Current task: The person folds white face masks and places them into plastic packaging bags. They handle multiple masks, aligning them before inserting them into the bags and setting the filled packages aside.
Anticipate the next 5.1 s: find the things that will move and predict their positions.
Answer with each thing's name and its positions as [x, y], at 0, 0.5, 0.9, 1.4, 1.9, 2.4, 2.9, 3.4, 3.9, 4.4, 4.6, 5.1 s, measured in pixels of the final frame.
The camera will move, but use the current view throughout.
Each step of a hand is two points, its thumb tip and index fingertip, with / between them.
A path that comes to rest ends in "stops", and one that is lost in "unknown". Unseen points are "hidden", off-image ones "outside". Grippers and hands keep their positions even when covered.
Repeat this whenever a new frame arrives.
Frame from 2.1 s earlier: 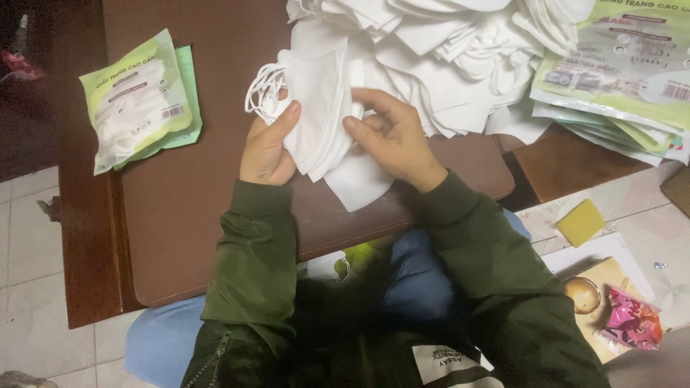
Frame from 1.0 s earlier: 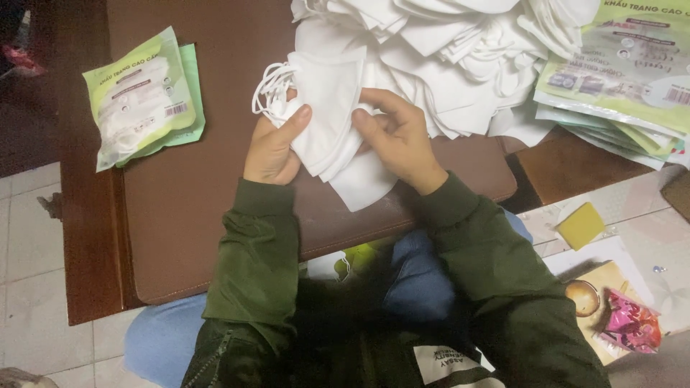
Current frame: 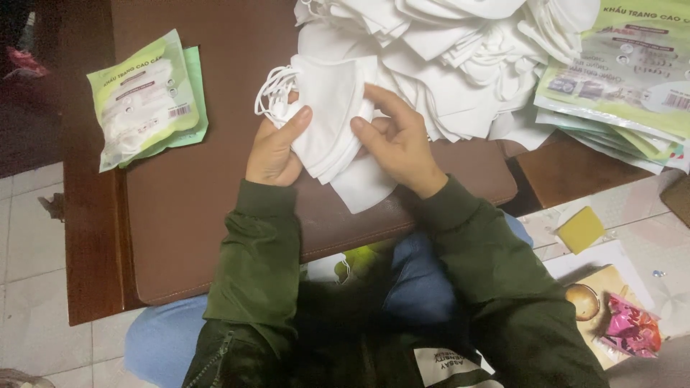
stack of folded white face masks: [328, 114] [332, 112] [314, 101] [316, 103] [310, 101] [309, 104] [226, 149] [307, 184] [427, 134] [423, 135] [423, 136] [407, 141]
green plastic mask bag: [627, 63] [627, 63] [627, 63] [627, 63] [683, 55] outside [335, 147] [285, 193] [288, 187] [193, 230] [226, 204] [247, 207]
left hand: [314, 104]/[307, 86] [315, 112]/[310, 79] [306, 107]/[295, 72] [307, 109]/[296, 70] [299, 108]/[290, 71] [300, 108]/[290, 76] [217, 160]/[216, 122] [298, 207]/[246, 169] [311, 267]/[310, 232] [107, 256]/[109, 241] [147, 197]/[147, 188] [287, 221]/[268, 202]
right hand: [358, 119]/[361, 80] [356, 122]/[380, 66] [478, 81]/[478, 70] [664, 115]/outside outside outside [345, 145]/[339, 139] [316, 178]/[330, 162] [419, 133]/[429, 93] [425, 140]/[425, 91] [418, 136]/[423, 96] [403, 142]/[405, 108]

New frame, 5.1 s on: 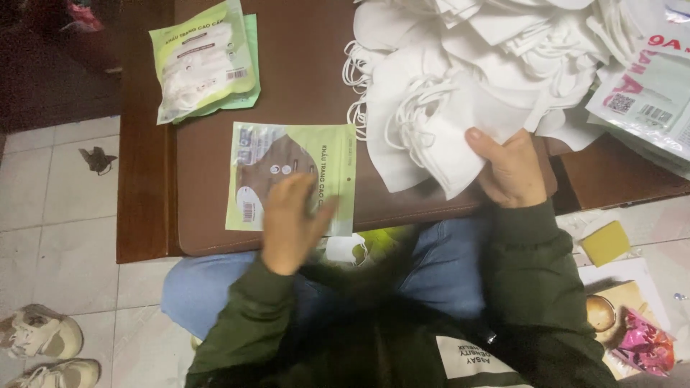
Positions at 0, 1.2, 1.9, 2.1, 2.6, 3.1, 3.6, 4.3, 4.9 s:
stack of folded white face masks: [466, 129] [336, 179] [311, 182] [294, 184] [280, 198] [288, 197] hidden hidden hidden
green plastic mask bag: [291, 179] [251, 189] [290, 178] [287, 184] [287, 200] [298, 199] [301, 198] [283, 170] [305, 24]
left hand: [331, 196]/[316, 176] [311, 192]/[310, 191] [333, 194]/[333, 192] [342, 199]/[343, 199] [350, 205]/[353, 204] [358, 211]/[355, 202] [342, 243]/[345, 214] [222, 172]/[225, 159] [214, 137]/[212, 123]
right hand: [462, 130]/[468, 96] [341, 170]/[343, 149] [335, 188]/[338, 172] [334, 184]/[336, 173] [337, 193]/[322, 196] [337, 188]/[335, 186] [346, 179]/[337, 176] [330, 219]/[343, 159] [313, 36]/[315, 25]

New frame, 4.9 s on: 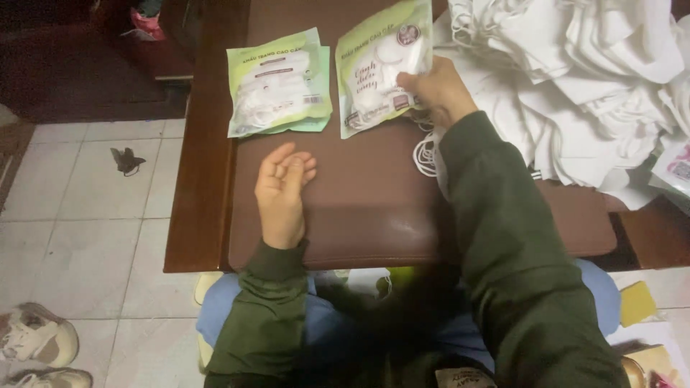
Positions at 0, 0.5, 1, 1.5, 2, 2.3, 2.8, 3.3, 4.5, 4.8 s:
green plastic mask bag: [385, 67] [375, 86] stops
bunch of white face masks: hidden [465, 174] [477, 170] [413, 230] [396, 190] [397, 192] [387, 191] [409, 230] [383, 199] [408, 231]
white face mask: hidden hidden hidden hidden [484, 157] [480, 158] [488, 167] [425, 232] hidden hidden
white face mask: hidden hidden hidden hidden hidden hidden hidden [487, 148] [468, 210] [414, 225]
left hand: [296, 162]/[293, 148] [320, 170]/[314, 155] [360, 184]/[359, 172] [435, 235]/[430, 181] [369, 182]/[367, 174] [371, 185]/[350, 150] [354, 187]/[360, 169] [408, 213]/[411, 199] [356, 180]/[362, 170] [402, 199]/[404, 195]
right hand: [398, 80]/[397, 69] [420, 101]/[418, 78] [481, 175]/[503, 136] [433, 221]/[415, 208] [487, 177]/[512, 140] [496, 168]/[517, 134] [525, 164]/[542, 129] [420, 219]/[424, 188] [488, 185]/[487, 156] [423, 205]/[425, 172]

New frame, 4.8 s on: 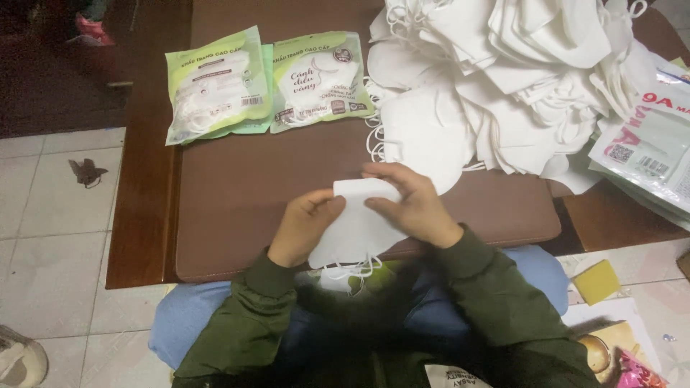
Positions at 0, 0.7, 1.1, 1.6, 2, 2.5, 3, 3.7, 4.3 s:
bunch of white face masks: [354, 228] [349, 204] [347, 203] [347, 218] [359, 218] [346, 204] [343, 201] [340, 201] [357, 232]
white face mask: [425, 140] [425, 140] [420, 147] [380, 225] hidden hidden hidden hidden hidden
white face mask: hidden hidden hidden hidden [423, 141] [423, 141] [421, 145] [419, 142] [368, 232]
left hand: [346, 196]/[349, 192] [320, 191]/[325, 180] [317, 190]/[323, 180] [330, 189]/[338, 186] [334, 199]/[331, 179] [316, 188]/[321, 178] [310, 186]/[317, 176] [305, 184]/[311, 174] [351, 213]/[351, 199]
right hand: [366, 201]/[364, 167] [441, 155]/[466, 119] [460, 135]/[453, 122] [388, 185]/[389, 164] [418, 159]/[429, 144] [441, 161]/[468, 131] [456, 142]/[455, 142] [468, 136]/[468, 129] [370, 200]/[372, 176]

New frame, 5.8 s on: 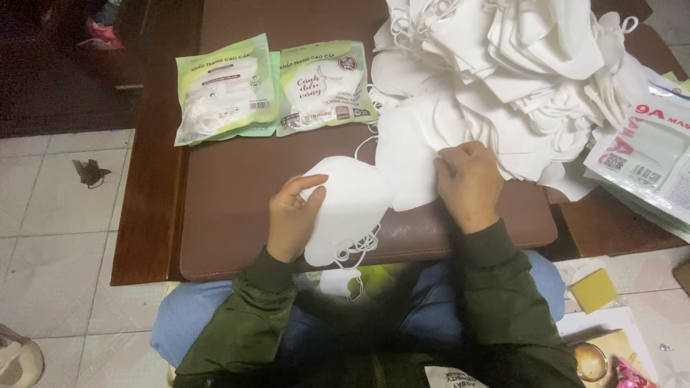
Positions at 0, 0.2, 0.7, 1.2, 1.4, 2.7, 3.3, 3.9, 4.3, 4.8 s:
bunch of white face masks: [347, 207] [345, 207] [364, 240] [352, 211] [345, 207] [360, 213] stops
white face mask: [418, 153] [415, 153] [375, 242] hidden hidden hidden hidden hidden hidden hidden
left hand: [319, 189]/[324, 178] [319, 188]/[323, 178] [361, 216]/[362, 206] [327, 190]/[318, 173] [321, 189]/[311, 167] [336, 195]/[341, 184] stops
right hand: [442, 161]/[444, 157] [463, 145]/[461, 141] [371, 211]/[373, 186] [430, 177]/[463, 148] [439, 175]/[460, 146] [560, 58]/[587, 32] [418, 171]/[416, 165] [497, 158]/[518, 136] [510, 145]/[510, 144] [504, 149]/[507, 144]

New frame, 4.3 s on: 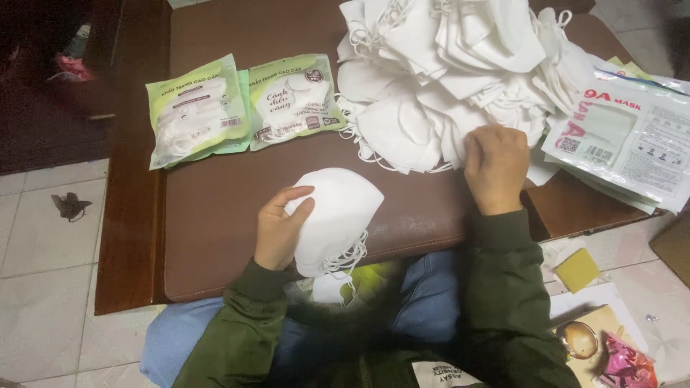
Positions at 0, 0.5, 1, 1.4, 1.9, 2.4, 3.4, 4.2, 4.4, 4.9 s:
white face mask: hidden hidden [467, 132] [467, 132] [463, 136] [456, 121] [451, 125] [345, 217] hidden hidden
left hand: [311, 201]/[311, 189] [311, 200]/[311, 188] [312, 200]/[312, 189] [312, 200]/[311, 189] [313, 199]/[313, 189] [312, 200]/[312, 188] [311, 202]/[314, 193] [323, 205]/[303, 178] [315, 199]/[306, 178] [319, 201]/[321, 193]
right hand: [471, 138]/[471, 137] [466, 143]/[469, 137] [466, 148]/[473, 135] [469, 145]/[475, 134] [487, 132]/[479, 132] [459, 131]/[466, 118] [481, 128]/[486, 125] [417, 161]/[421, 145] [458, 166]/[481, 132] [459, 162]/[474, 130]

